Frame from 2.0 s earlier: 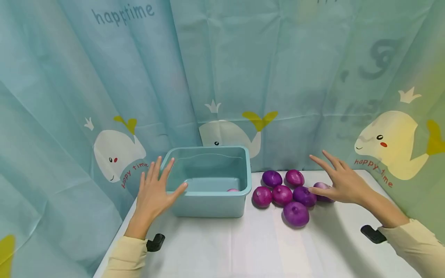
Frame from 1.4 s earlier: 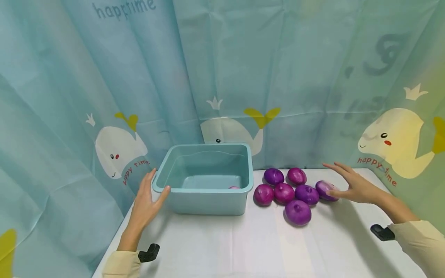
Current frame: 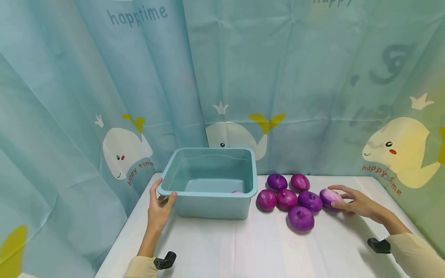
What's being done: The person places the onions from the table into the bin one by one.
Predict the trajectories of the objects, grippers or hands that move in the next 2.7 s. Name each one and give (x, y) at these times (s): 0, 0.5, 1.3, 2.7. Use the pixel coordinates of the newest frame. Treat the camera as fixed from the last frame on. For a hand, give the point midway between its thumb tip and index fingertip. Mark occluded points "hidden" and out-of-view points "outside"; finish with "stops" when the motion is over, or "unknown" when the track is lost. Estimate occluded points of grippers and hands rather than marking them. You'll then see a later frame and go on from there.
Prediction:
pale purple and white onion: (331, 198) (334, 186) (319, 157) (216, 153)
right hand: (332, 197) (334, 188) (320, 158) (215, 154)

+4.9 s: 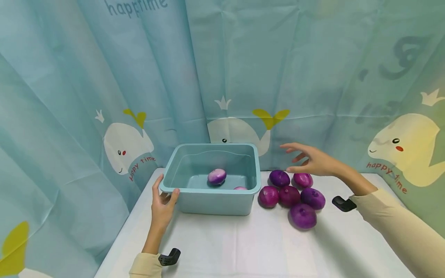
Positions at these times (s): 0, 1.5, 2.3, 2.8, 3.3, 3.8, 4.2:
dark purple onion: (313, 199) (311, 197) (311, 197) (314, 185) (309, 151) (304, 139) (279, 136)
right hand: (284, 160) (312, 197) (312, 197) (313, 185) (310, 151) (302, 139) (278, 137)

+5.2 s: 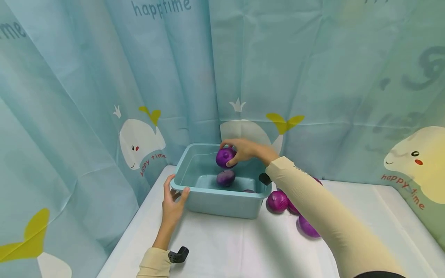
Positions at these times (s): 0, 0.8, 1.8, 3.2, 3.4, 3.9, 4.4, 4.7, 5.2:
dark purple onion: (226, 158) (231, 189) stops
magenta onion: hidden hidden (314, 188) (314, 186) (313, 186) (314, 186) (312, 185) (315, 173) (320, 155)
right hand: (224, 158) (226, 157) (295, 164) (314, 186) (314, 186) (313, 186) (310, 184) (313, 174) (317, 156)

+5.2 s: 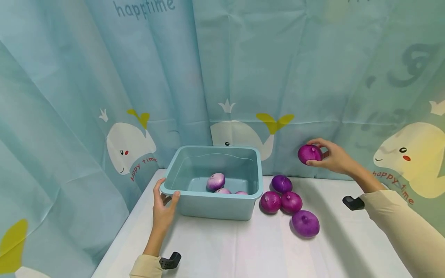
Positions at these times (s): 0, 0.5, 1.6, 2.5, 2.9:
magenta onion: (310, 154) (306, 150) (235, 145) (227, 155) (242, 177)
right hand: (308, 155) (304, 151) (232, 146) (225, 156) (224, 152)

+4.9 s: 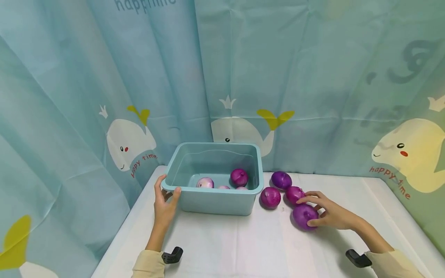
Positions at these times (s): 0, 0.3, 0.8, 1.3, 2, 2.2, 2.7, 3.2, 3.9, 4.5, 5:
large purple onion: (305, 216) (306, 215) (306, 214) (307, 215) (311, 204) (312, 190) (308, 156) (303, 146) (246, 140) (222, 153) (219, 155)
right hand: (303, 214) (306, 214) (306, 213) (307, 214) (309, 204) (309, 191) (307, 157) (301, 146) (244, 141) (219, 153) (217, 155)

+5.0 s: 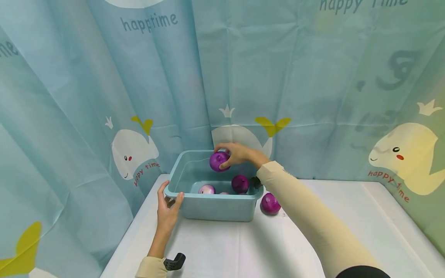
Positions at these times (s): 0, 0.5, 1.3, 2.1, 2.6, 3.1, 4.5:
large purple onion: (220, 161) (217, 187) stops
right hand: (217, 161) (216, 162) (243, 157) (280, 164) (284, 173) (295, 196) (295, 202)

